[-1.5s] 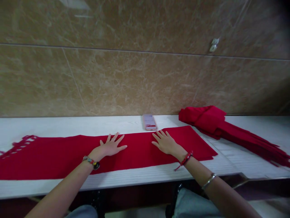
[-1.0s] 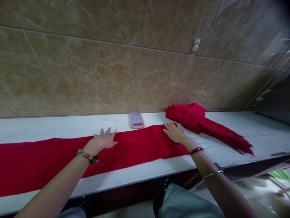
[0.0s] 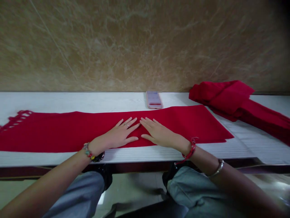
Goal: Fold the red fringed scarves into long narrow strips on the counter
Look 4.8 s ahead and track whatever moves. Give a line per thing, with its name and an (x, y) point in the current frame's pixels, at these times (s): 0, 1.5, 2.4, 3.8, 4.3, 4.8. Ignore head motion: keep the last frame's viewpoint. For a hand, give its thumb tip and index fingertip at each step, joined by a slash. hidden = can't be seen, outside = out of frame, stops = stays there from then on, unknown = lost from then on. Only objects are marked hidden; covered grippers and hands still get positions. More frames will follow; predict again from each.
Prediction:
red fringed scarf: (109, 129) (111, 128) (113, 129) (121, 130) (125, 130) (124, 130)
left hand: (138, 139)/(140, 124) (130, 139)/(138, 137) (143, 137)/(147, 137) (84, 147)/(91, 145) (71, 148)/(78, 147) (46, 150)/(58, 145)
right hand: (143, 134)/(140, 120) (164, 141)/(155, 138) (172, 136)/(173, 142) (121, 145)/(121, 148) (105, 149)/(105, 152) (100, 149)/(98, 151)

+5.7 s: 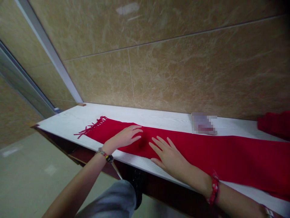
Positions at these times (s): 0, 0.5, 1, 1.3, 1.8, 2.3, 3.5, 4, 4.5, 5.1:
red fringed scarf: (168, 147) (168, 147) (168, 147) (168, 147) (158, 143) (158, 143) (197, 129) (261, 157) (250, 159) (227, 153)
left hand: (138, 138)/(141, 134) (123, 125)/(121, 121) unknown
right hand: (152, 158)/(149, 146) (158, 156)/(156, 143) (158, 147)/(157, 137) (160, 148)/(159, 139) (176, 166)/(170, 161) (170, 165)/(166, 164) (240, 141)/(228, 142) outside outside (237, 143)/(234, 130)

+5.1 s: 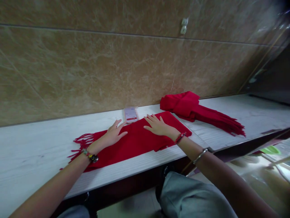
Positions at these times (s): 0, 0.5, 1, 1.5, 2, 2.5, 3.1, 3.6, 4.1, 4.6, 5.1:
red fringed scarf: (135, 139) (135, 139) (135, 139) (133, 141) (136, 141) (135, 141) (136, 140) (138, 139) (137, 139) (140, 139) (141, 135)
right hand: (145, 128)/(145, 118) (140, 131)/(140, 121) (111, 168)/(106, 157) (96, 169)/(97, 165) (99, 161)/(97, 163) (98, 163)/(96, 166) (100, 164)/(99, 167) (96, 174)/(90, 174) (91, 175)/(90, 176) (96, 168)/(98, 169) (109, 147)/(105, 149)

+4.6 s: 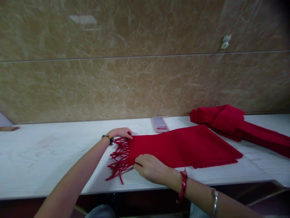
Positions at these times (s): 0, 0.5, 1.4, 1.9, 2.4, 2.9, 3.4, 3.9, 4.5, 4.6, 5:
red fringed scarf: (178, 148) (184, 145) (201, 144) (195, 145) (150, 153) (144, 154) (138, 152) (136, 150) (133, 149) (132, 150) (133, 147)
left hand: (131, 139)/(130, 140) (140, 120)/(142, 121) (193, 128)/(192, 121) (197, 139)/(193, 131) (142, 148)/(147, 141) (142, 142)/(142, 134) (140, 150)/(141, 138) (148, 167)/(150, 145) (131, 157)/(144, 150) (131, 158)/(143, 150) (126, 159)/(140, 151)
right hand: (137, 168)/(138, 169) (155, 150)/(150, 151) (245, 143)/(244, 146) (204, 130)/(199, 125) (191, 131)/(183, 126) (165, 149)/(164, 149) (163, 145)/(161, 143) (165, 165)/(165, 163) (163, 161)/(163, 162) (163, 161)/(164, 163) (165, 161)/(165, 164)

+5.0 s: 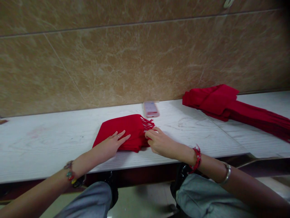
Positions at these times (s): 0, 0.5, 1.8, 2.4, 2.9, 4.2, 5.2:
red fringed scarf: (122, 133) (109, 129) (115, 136) (111, 137) (110, 138) (111, 136) (106, 139)
left hand: (113, 144)/(128, 136) (93, 138)/(105, 127) unknown
right hand: (149, 144)/(150, 146) (162, 138)/(161, 138) (158, 129)/(156, 122) (161, 122)/(156, 119) (175, 117)/(173, 117) (185, 133)/(180, 133) (135, 129)/(133, 125)

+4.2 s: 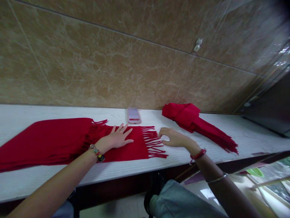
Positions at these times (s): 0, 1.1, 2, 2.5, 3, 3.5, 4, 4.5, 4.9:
red fringed scarf: (84, 142) (71, 147) (59, 147) (61, 144) stops
left hand: (133, 141)/(132, 130) (70, 135)/(68, 124) (14, 127)/(32, 123) (64, 129)/(69, 122) (106, 140)/(106, 130) (115, 152)/(115, 135) (125, 150)/(123, 135) (105, 144)/(105, 131) (113, 139)/(111, 129)
right hand: (163, 142)/(159, 141) (115, 136)/(114, 131) (126, 139)/(125, 130) (139, 135)/(137, 129) (145, 133)/(142, 126) (139, 146)/(136, 136) (132, 145)/(129, 135) (152, 132)/(149, 125) (134, 141)/(132, 132)

